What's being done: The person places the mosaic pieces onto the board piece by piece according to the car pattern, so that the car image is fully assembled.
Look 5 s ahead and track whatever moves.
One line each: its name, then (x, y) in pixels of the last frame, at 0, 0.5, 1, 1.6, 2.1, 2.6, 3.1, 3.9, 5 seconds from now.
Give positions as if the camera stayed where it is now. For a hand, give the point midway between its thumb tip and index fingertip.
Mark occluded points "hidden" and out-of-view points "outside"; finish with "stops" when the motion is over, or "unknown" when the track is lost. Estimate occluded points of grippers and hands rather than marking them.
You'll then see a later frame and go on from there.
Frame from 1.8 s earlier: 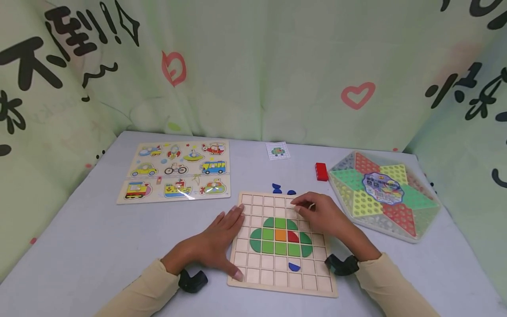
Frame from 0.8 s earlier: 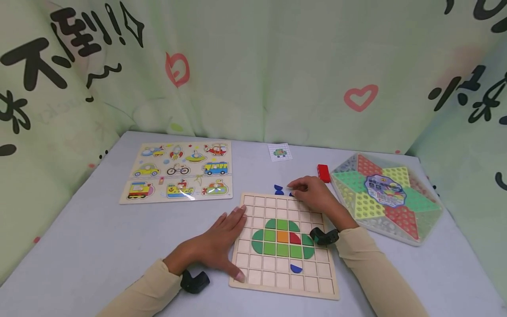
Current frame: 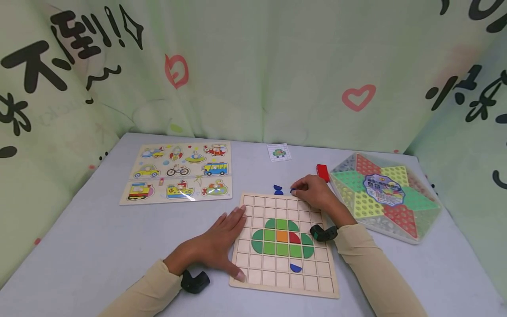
blue semicircle mosaic piece: (293, 191) (296, 189) (301, 189) (305, 206) (301, 230) (296, 252) (294, 262) stops
right hand: (299, 189) (301, 188) (306, 189) (309, 207) (306, 230) (301, 252) (299, 259) (297, 253) (291, 200)

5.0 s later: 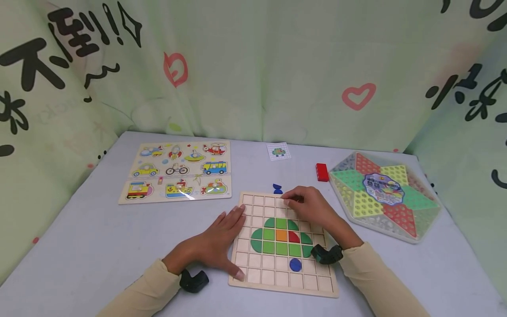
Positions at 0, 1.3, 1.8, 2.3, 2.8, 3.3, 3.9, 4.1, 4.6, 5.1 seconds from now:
right hand: (290, 199) (282, 187) (282, 187) (284, 185) (288, 185) (287, 184) (285, 191) (286, 192) (284, 191) (284, 198)

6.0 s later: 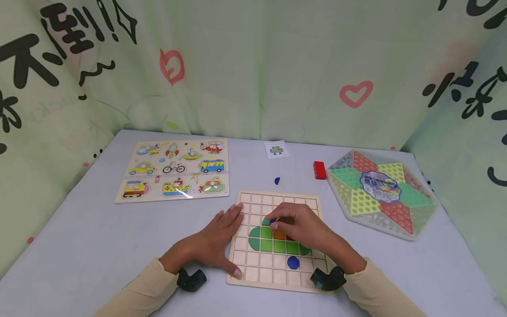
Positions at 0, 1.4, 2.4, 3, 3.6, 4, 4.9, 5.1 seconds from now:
blue semicircle mosaic piece: (272, 221) (264, 258) (266, 263) stops
right hand: (274, 222) (268, 257) (288, 212) (286, 184) (285, 177) (282, 180) stops

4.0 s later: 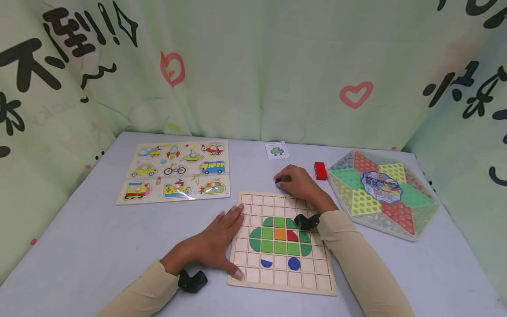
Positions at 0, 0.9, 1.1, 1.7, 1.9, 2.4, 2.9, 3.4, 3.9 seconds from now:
blue semicircle mosaic piece: (278, 180) (279, 182) (280, 182) (276, 189) (273, 195) (270, 211) (268, 228) (267, 248) hidden
right hand: (282, 181) (284, 183) (285, 183) (281, 190) (280, 195) (276, 212) (274, 229) (273, 247) unknown

